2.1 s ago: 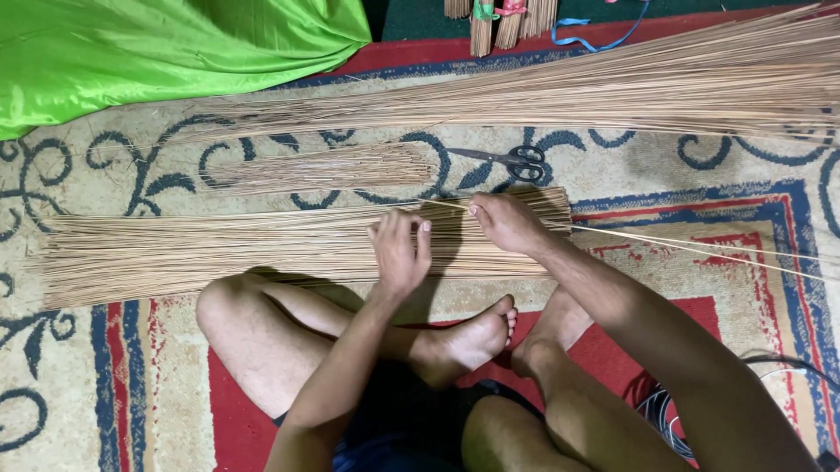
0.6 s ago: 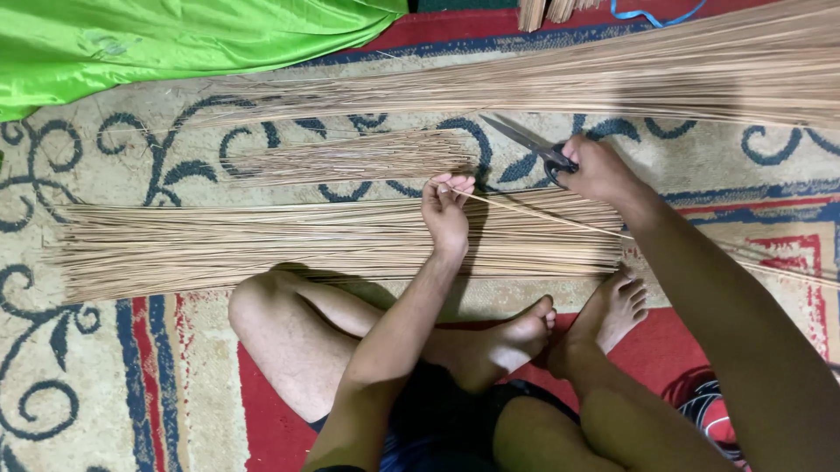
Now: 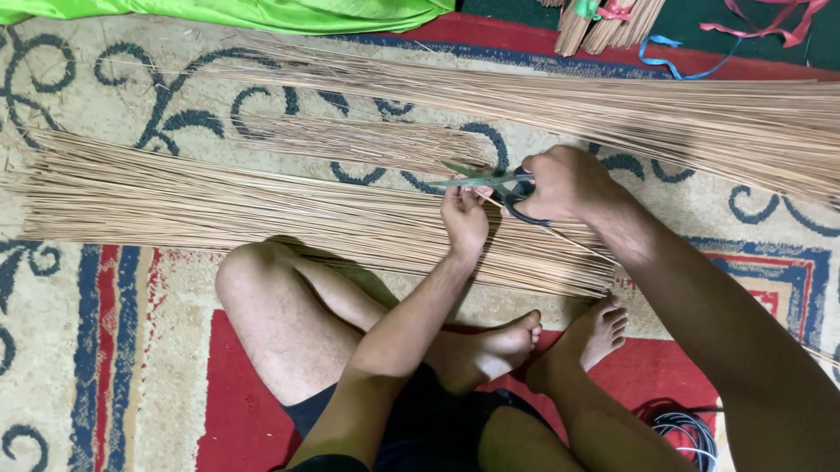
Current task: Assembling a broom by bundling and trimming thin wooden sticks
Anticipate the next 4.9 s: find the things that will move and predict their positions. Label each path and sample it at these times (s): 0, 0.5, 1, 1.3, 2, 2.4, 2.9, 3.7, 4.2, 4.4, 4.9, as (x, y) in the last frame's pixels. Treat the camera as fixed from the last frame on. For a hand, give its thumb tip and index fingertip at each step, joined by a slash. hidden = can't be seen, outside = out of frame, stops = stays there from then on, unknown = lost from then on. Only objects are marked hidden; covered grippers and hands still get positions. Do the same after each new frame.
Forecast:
black-handled scissors: (496, 182) (493, 180) (492, 180) (492, 180) (483, 183) (480, 184) (475, 181) (566, 166) stops
pair of thin wooden sticks: (591, 252) (592, 253) (591, 252) (591, 252) (567, 241) (562, 242) (562, 245) (616, 259) (660, 274) (629, 266) (644, 261)
left hand: (462, 187)/(469, 179) (459, 184)/(469, 179) (461, 186)/(470, 179) (463, 189)/(472, 184) (461, 193)/(470, 193) (460, 194)/(469, 194) (460, 191)/(471, 193) (451, 190)/(458, 179) (430, 179)/(438, 169) (399, 174)/(405, 164) (525, 228)/(530, 212)
right hand: (523, 208)/(533, 185) (522, 199)/(533, 181) (520, 197)/(530, 180) (518, 195)/(528, 176) (503, 196)/(512, 178) (500, 195)/(506, 178) (494, 192)/(499, 175) (586, 191)/(593, 182) (539, 222)/(535, 228) (554, 231)/(548, 236) (544, 231)/(539, 236)

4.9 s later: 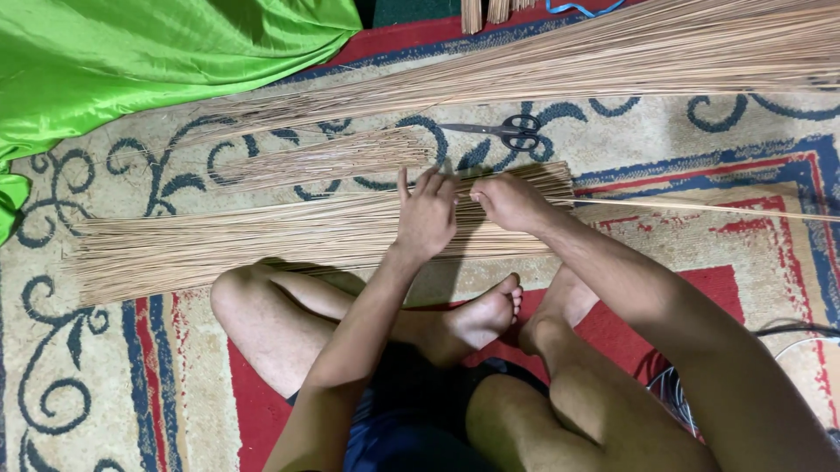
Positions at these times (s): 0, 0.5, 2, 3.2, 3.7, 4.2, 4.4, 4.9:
pair of thin wooden sticks: (577, 201) (494, 193) (464, 201) (357, 195) (356, 211) hidden hidden hidden
left hand: (455, 200)/(457, 184) (417, 197)/(415, 198) (457, 206)/(453, 207) (438, 185)/(443, 186) (453, 212)/(455, 213) (451, 212)/(446, 209) (451, 213)/(445, 209) (438, 209)/(433, 201)
right hand: (479, 199)/(478, 205) (509, 201)/(507, 206) (499, 206)/(500, 208) (569, 172)/(559, 167) (575, 208)/(569, 200) (570, 207)/(571, 198) (568, 208)/(572, 197) (578, 199)/(577, 191)

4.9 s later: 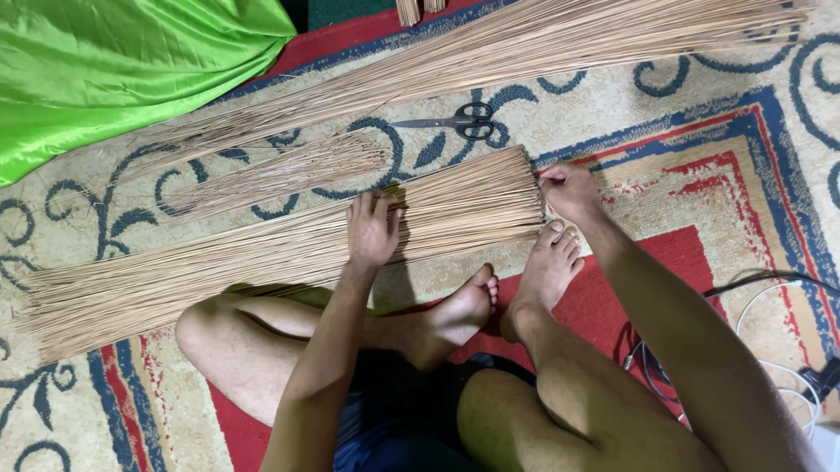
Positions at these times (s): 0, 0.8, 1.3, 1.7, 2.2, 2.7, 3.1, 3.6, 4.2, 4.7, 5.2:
thin wooden stick: hidden hidden hidden hidden (349, 110) (334, 143) (348, 194) (404, 192) (411, 189) (392, 193) (356, 217)
left hand: (400, 213)/(394, 206) (350, 193)/(334, 176) (294, 159)/(280, 149) (298, 162)/(285, 149) (319, 156)/(309, 142) (338, 159)/(336, 157) (315, 201)/(313, 205) (404, 202)/(397, 202) (387, 217)/(379, 218) (363, 210)/(359, 210) (430, 209)/(423, 208)
right hand: (539, 183)/(537, 175) (448, 171)/(463, 136) (346, 168)/(341, 136) (373, 129)/(367, 119) (363, 119)/(364, 116) (346, 154)/(349, 150) (424, 164)/(426, 163) (416, 197)/(418, 194) (465, 186)/(466, 185) (489, 179)/(488, 176) (449, 205)/(448, 202)

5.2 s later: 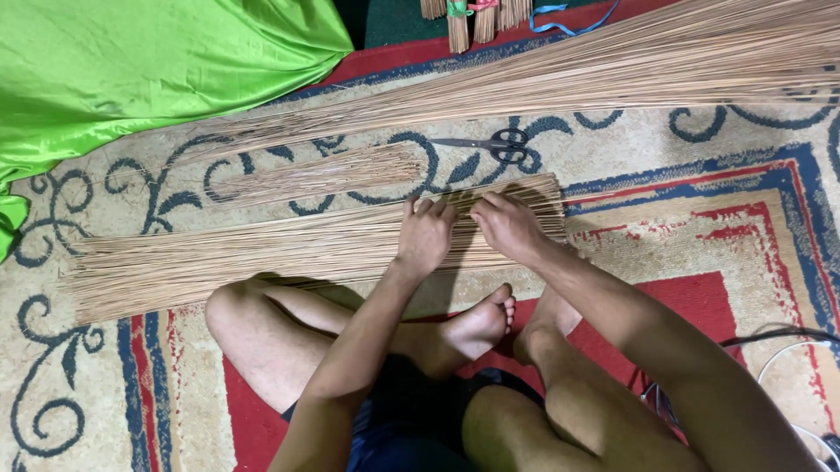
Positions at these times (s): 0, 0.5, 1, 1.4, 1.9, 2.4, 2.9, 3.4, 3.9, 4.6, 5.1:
thin wooden stick: (387, 219) (363, 219) (336, 210) (337, 219) hidden hidden hidden hidden hidden hidden hidden
left hand: (459, 220)/(452, 218) (439, 216)/(434, 216) (432, 204)/(432, 209) (437, 216)/(438, 216) (433, 220)/(432, 216) (431, 219)/(427, 214) (431, 218)/(428, 214) (409, 190)/(405, 188) (364, 138)/(361, 136) (352, 133)/(355, 119) (358, 133)/(360, 131)
right hand: (477, 218)/(475, 216) (497, 211)/(496, 210) (558, 195)/(550, 192) (561, 207)/(555, 204) (564, 209)/(560, 198) (568, 204)/(563, 191) (565, 198)/(561, 189) (506, 172)/(503, 167) (433, 137)/(435, 131) (415, 140)/(419, 130) (416, 137)/(411, 117)

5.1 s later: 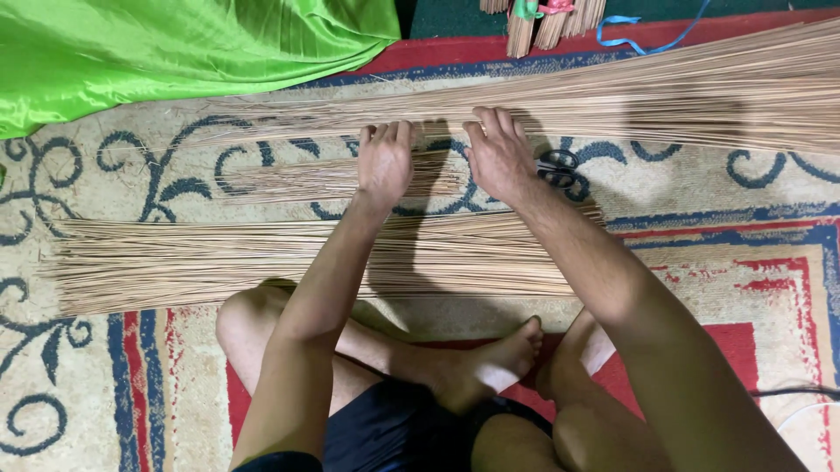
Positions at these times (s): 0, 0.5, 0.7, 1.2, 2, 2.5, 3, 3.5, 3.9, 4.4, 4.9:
thin wooden stick: (442, 125) (479, 206) (479, 219) (492, 225) (475, 237) (451, 243) (408, 260) (377, 259) (376, 260) (373, 263) hidden
left hand: (405, 141)/(408, 138) (467, 217)/(469, 218) (447, 227)/(447, 228) (464, 237)/(461, 236) (456, 249)/(454, 249) (434, 250)/(435, 247) (512, 265)/(506, 268) (478, 259)/(476, 260) (480, 264)/(479, 262) stops
right hand: (470, 153)/(469, 131) (487, 215)/(490, 217) (521, 220)/(518, 216) (545, 231)/(545, 228) (550, 242)/(552, 239) (568, 245)/(572, 244) (524, 265)/(526, 264) (613, 257)/(608, 254) (607, 275)/(606, 267) (591, 273)/(592, 269) (587, 272)/(592, 268)

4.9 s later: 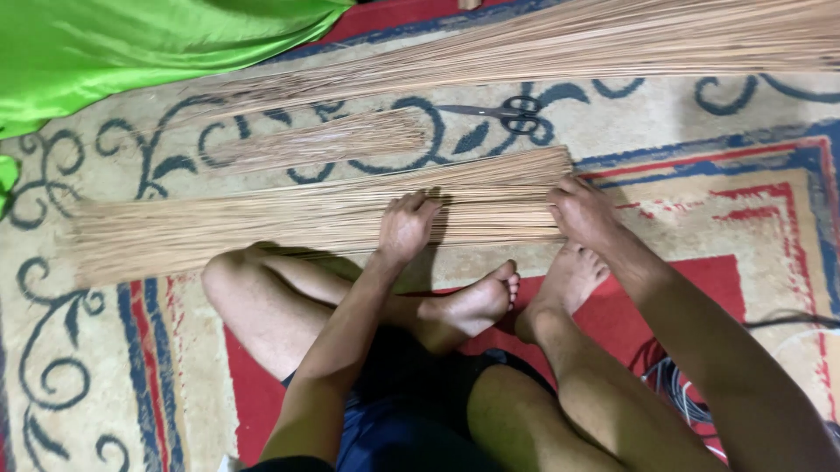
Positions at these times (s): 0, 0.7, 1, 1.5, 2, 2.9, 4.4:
pair of long thin wooden sticks: hidden hidden (322, 212) (320, 205) (282, 195) (319, 227) (365, 202)
left hand: (439, 209)/(437, 209) (424, 212)/(435, 196) (423, 209)/(432, 195) (414, 213)/(431, 196) (418, 206)/(431, 186) (428, 198)/(425, 204) (449, 203)/(450, 208)
right hand: (550, 209)/(554, 205) (562, 203)/(557, 198) (557, 202)/(553, 197) (566, 200)/(557, 192) (569, 198)/(561, 186) (559, 162)/(579, 137) (493, 210)/(492, 212)

